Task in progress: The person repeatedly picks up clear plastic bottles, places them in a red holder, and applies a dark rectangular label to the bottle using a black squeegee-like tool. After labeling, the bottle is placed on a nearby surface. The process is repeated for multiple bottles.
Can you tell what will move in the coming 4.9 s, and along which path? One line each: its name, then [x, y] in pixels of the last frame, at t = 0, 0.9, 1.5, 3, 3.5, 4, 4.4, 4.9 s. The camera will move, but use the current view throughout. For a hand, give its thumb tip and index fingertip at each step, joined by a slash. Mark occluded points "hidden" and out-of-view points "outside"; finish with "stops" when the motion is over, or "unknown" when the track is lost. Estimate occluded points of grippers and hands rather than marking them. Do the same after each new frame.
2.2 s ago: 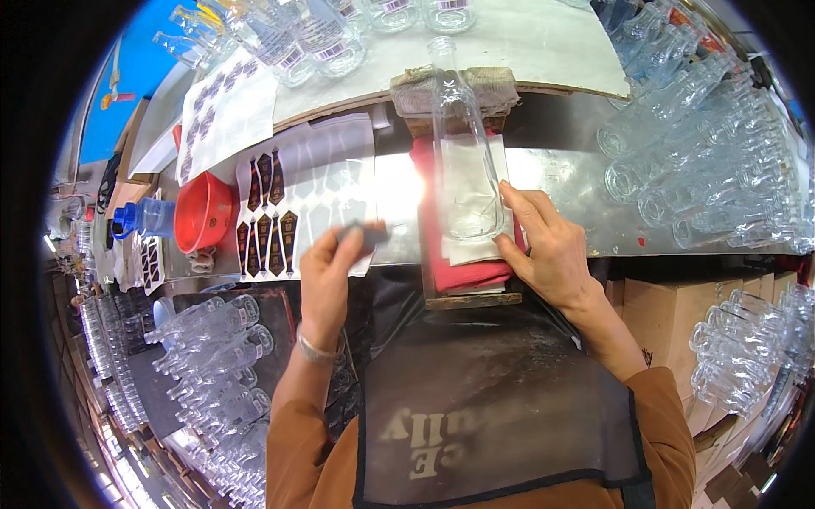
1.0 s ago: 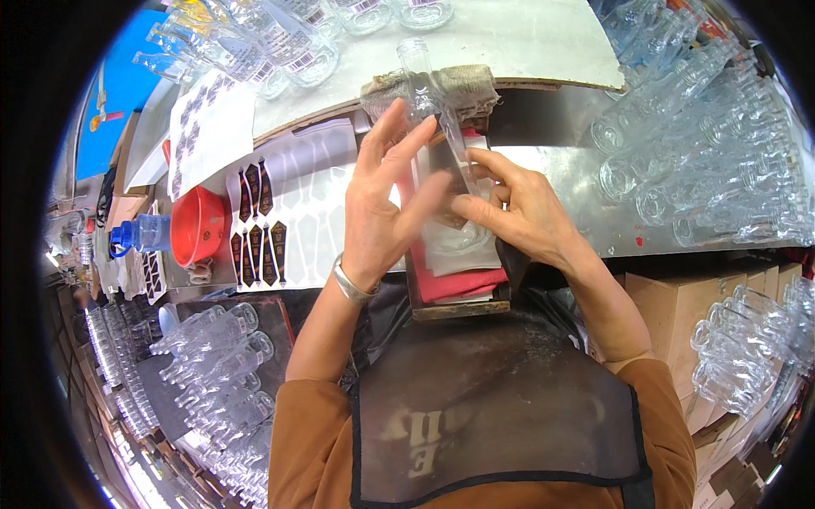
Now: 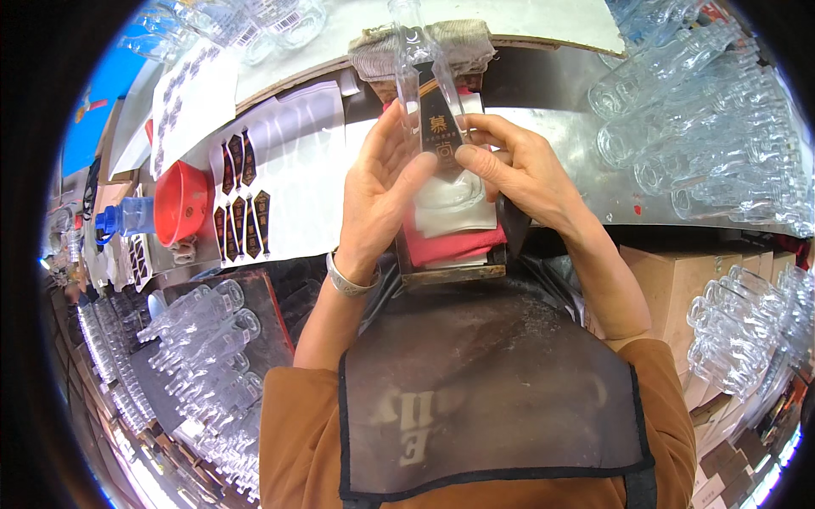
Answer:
dark tie-shaped label: [437, 125] [440, 142] [441, 143] [447, 135] [453, 137] [445, 123] [437, 134] [434, 133]
black squeegee card: [514, 223] [515, 225] [512, 95] [451, 16] [449, 94] [445, 231] [467, 243] [496, 163]
left hand: [433, 160]/[399, 102] [430, 118]/[421, 60] [428, 118]/[396, 50] [441, 127]/[368, 53] [457, 207]/[371, 115] [451, 213]/[379, 119] [445, 211]/[380, 121] [442, 210]/[395, 130]
right hand: [458, 154]/[462, 127] [458, 158]/[461, 131] [517, 72]/[504, 57] [455, 18]/outside [449, 106]/[426, 93] [443, 200]/[422, 181] [478, 218]/[454, 205] [494, 171]/[477, 140]

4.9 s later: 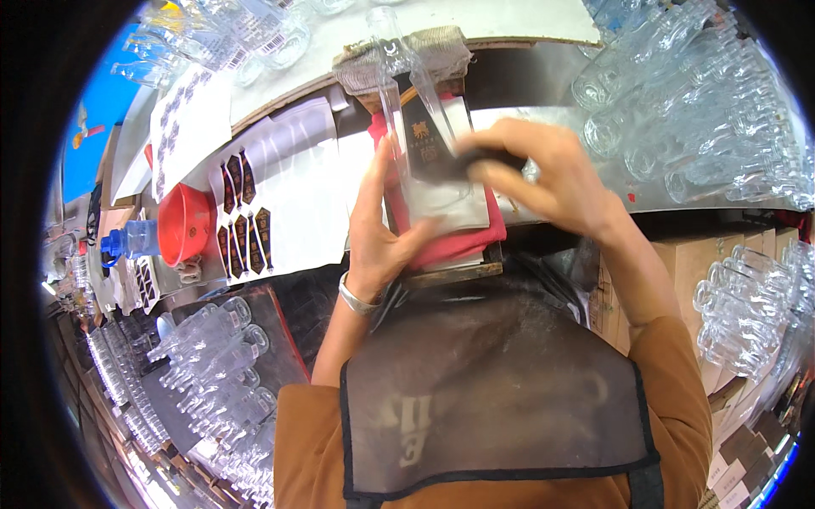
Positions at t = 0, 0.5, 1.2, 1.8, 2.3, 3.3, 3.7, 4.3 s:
dark tie-shaped label: [424, 137] [436, 138] [427, 128] [433, 146] [432, 141] [435, 143] [438, 143] [435, 123]
black squeegee card: [484, 160] [401, 70] [425, 202] [502, 83] [485, 157] [495, 98] [455, 45] hidden
left hand: [437, 212]/[385, 137] [443, 212]/[385, 133] [444, 215]/[376, 138] [438, 123]/[410, 53] [434, 134]/[394, 60] [424, 111]/[407, 60] [418, 121]/[395, 65] [400, 192]/[357, 119]
right hand: [483, 169]/[464, 139] [406, 51]/[391, 28] [436, 183]/[413, 168] [492, 29]/[468, 49] [455, 100]/[414, 61] [497, 66]/[479, 58] [458, 47]/[445, 18] [436, 183]/[404, 180]

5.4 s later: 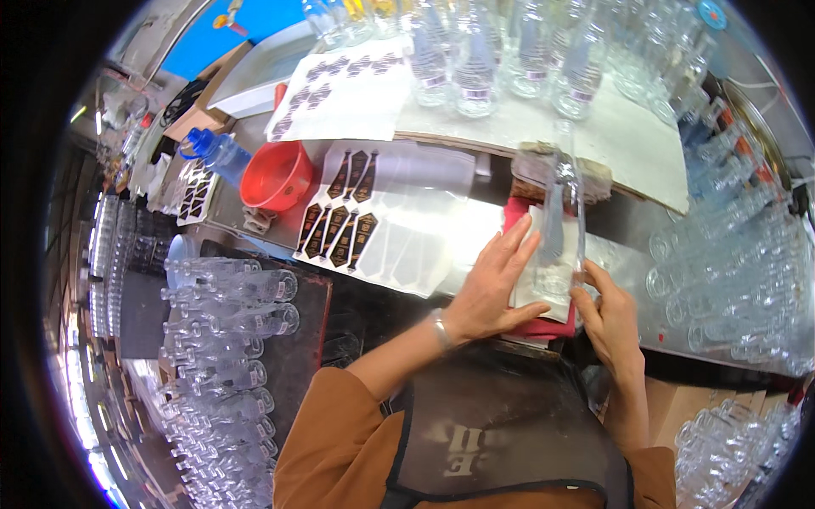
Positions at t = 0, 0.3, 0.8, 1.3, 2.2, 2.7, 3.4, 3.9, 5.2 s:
black squeegee card: hidden [606, 346] hidden hidden hidden [575, 312] [612, 273] [601, 277] hidden
clear barcode label: hidden hidden [340, 117] [380, 135] [560, 235] [554, 238] [561, 240] stops
left hand: [537, 296]/[530, 222] [351, 114]/[315, 95] [354, 142]/[339, 116] [368, 143]/[375, 134] [552, 255]/[564, 206] [551, 252]/[564, 209] [555, 253]/[566, 208] [555, 257]/[565, 208] [546, 296]/[507, 206]
right hand: [576, 291]/[586, 264] [605, 284]/[611, 262] [569, 300]/[591, 255] [564, 299]/[585, 254] [585, 263]/[581, 241] [563, 249]/[573, 221] [636, 238]/[611, 243] [630, 251]/[611, 251] [541, 276]/[532, 262]

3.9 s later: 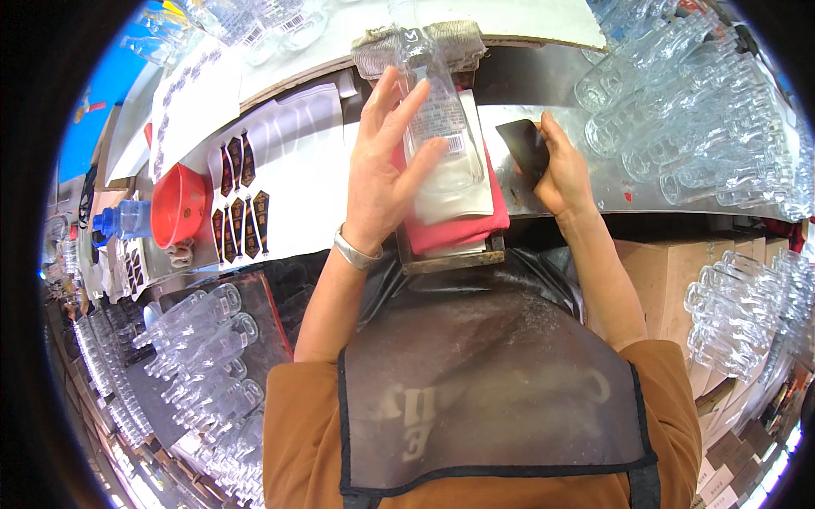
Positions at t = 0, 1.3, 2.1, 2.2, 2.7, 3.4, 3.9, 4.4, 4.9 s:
clear bottle: [438, 117] [448, 102] [438, 111] [430, 111] [438, 116] [444, 107] [512, 117] outside hidden
black squeegee card: [525, 149] hidden [488, 73] [448, 187] [455, 82] [499, 66] [573, 144] outside hidden
clear barcode label: [443, 125] [447, 118] [442, 126] [434, 128] [443, 130] [448, 123] [464, 24] outside hidden
left hand: [443, 146]/[429, 86] [459, 194]/[364, 116] [444, 197]/[379, 114] [437, 200]/[379, 119] [445, 198]/[382, 119] [395, 98]/[386, 82] [504, 177]/[448, 84] [438, 158]/[411, 94] [415, 157]/[400, 107]
right hand: [548, 109]/[525, 117] [428, 174]/[406, 163] [466, 111]/[449, 90] [481, 170]/[461, 155] [469, 89]/[456, 57] [471, 91]/[461, 65] [514, 66]/[501, 40] unknown

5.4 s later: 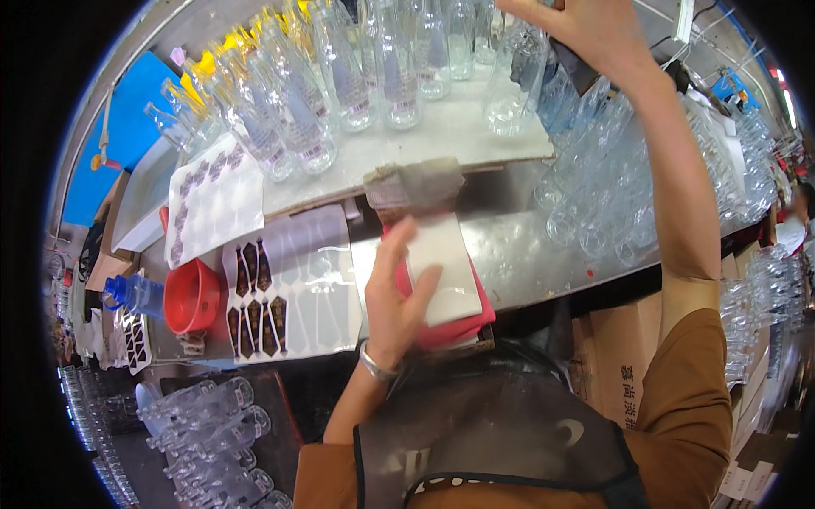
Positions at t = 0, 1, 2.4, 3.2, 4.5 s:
black squeegee card: [576, 66] [490, 316] [518, 307] [486, 313] [493, 318]
clear bottle: [514, 79] [429, 223] [431, 235] [432, 226] [431, 236]
dark tie-shaped label: [278, 317] [278, 317] [365, 231] [438, 242] [436, 245]
left hand: [435, 268]/[411, 220] [439, 255]/[401, 210] [362, 249]/[368, 232] [431, 246]/[423, 197] [432, 269]/[405, 227]
right hand: [508, 8]/[554, 10] [454, 264]/[453, 237] [503, 252]/[492, 246] [444, 265]/[452, 230] [451, 263]/[451, 236]

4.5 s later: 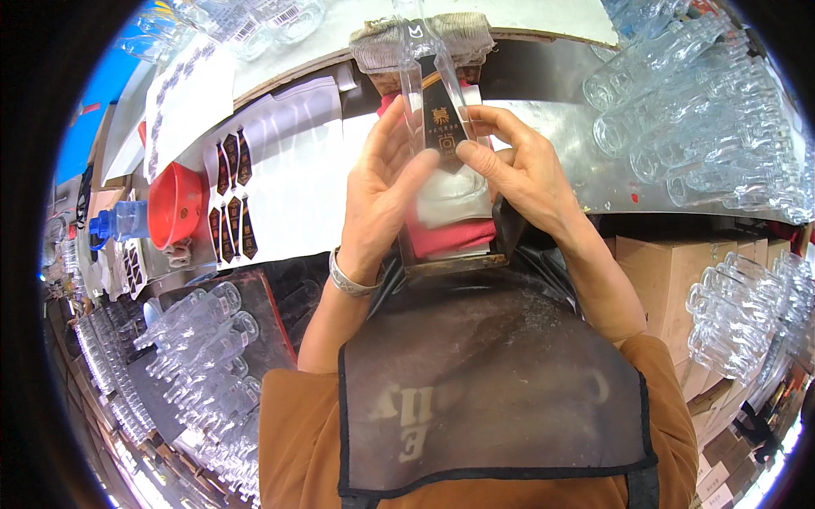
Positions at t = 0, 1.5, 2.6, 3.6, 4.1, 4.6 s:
black squeegee card: [509, 229] [459, 112] [488, 174] [508, 137] [517, 85] [459, 18]
clear bottle: [436, 112] [428, 97] [436, 104] [441, 112] [441, 107] [443, 114]
dark tie-shaped label: [441, 123] [451, 145] [444, 132] stops
left hand: [434, 156]/[403, 101] [438, 156]/[399, 102] [383, 60]/[397, 78] [405, 55]/[421, 83] [424, 65]/[417, 71] [425, 66]/[424, 71]
right hand: [460, 149]/[465, 116] [475, 87]/[462, 60] [502, 179]/[478, 151] [429, 57]/[450, 98] [528, 48]/[511, 46] [447, 10]/outside

